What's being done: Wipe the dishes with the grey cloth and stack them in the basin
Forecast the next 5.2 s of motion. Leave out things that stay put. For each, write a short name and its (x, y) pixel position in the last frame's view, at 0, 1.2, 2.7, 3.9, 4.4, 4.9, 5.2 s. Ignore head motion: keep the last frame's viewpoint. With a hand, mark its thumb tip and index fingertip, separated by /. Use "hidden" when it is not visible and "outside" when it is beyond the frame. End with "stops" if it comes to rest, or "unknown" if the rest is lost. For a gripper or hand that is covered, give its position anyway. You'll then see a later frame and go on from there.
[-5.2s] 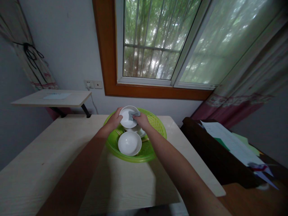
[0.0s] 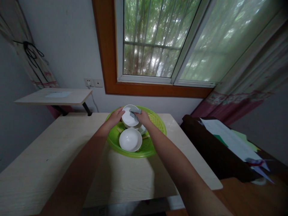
grey cloth: (135, 113) (127, 112) (124, 120) (127, 116) (130, 112) (126, 118) (124, 118)
right hand: (134, 113)/(134, 113) (126, 121)/(121, 117) (120, 128)/(129, 126) (128, 114)/(124, 119) (124, 119)/(121, 116) (124, 119)/(130, 124) (126, 117)/(122, 121)

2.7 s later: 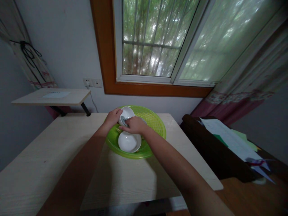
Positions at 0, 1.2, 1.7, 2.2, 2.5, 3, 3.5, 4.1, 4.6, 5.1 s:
grey cloth: (123, 121) (127, 117) (129, 112) (126, 119) (123, 118) (126, 112) (125, 119) (125, 113) (126, 115) (122, 115)
right hand: (120, 128)/(129, 127) (128, 114)/(124, 119) (123, 119)/(121, 116) (123, 119)/(129, 124) (125, 117)/(122, 121) (121, 124)/(122, 115) (122, 125)/(127, 125) (120, 131)/(120, 116) (126, 126)/(127, 122) (122, 126)/(120, 120)

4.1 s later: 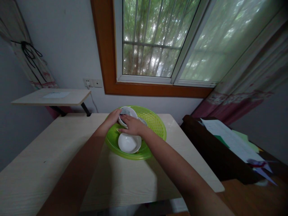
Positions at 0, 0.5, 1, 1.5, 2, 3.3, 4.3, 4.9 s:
grey cloth: (125, 113) (126, 115) (122, 116) (127, 112) (125, 116) (124, 115) (127, 110) (133, 118)
right hand: (120, 131)/(120, 117) (126, 126)/(127, 122) (122, 126)/(120, 120) (119, 129)/(122, 115) (124, 126)/(127, 123) (120, 128)/(123, 121) (124, 117)/(124, 109) (133, 113)/(133, 111)

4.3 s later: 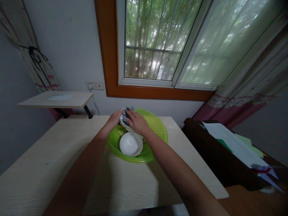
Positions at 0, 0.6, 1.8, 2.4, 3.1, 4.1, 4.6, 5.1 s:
white bowl with floral pattern: (127, 118) (130, 122) (130, 119) (130, 117) (130, 113) (131, 117) stops
grey cloth: (128, 113) (134, 121) (133, 120) (134, 122) (132, 120) (135, 120) (133, 121) (135, 121)
left hand: (121, 111)/(123, 115) (126, 115)/(129, 114) (127, 115)/(126, 109) (121, 120)/(127, 109) (124, 118)/(123, 108) (123, 116)/(125, 107) (123, 118)/(125, 111) (124, 118)/(126, 108)
right hand: (125, 120)/(125, 112) (134, 116)/(134, 113) (135, 116)/(136, 117) (136, 117)/(136, 117) (135, 115)/(134, 117) (139, 117)/(139, 117) (136, 117)/(137, 120) (139, 118)/(138, 115)

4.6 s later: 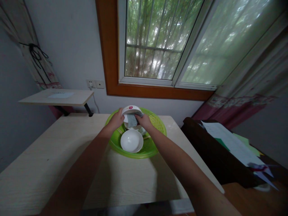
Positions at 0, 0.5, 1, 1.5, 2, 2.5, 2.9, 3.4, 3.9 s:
right hand: (136, 116)/(137, 119) (139, 117)/(138, 114) (138, 117)/(137, 115) (139, 116)/(137, 113) stops

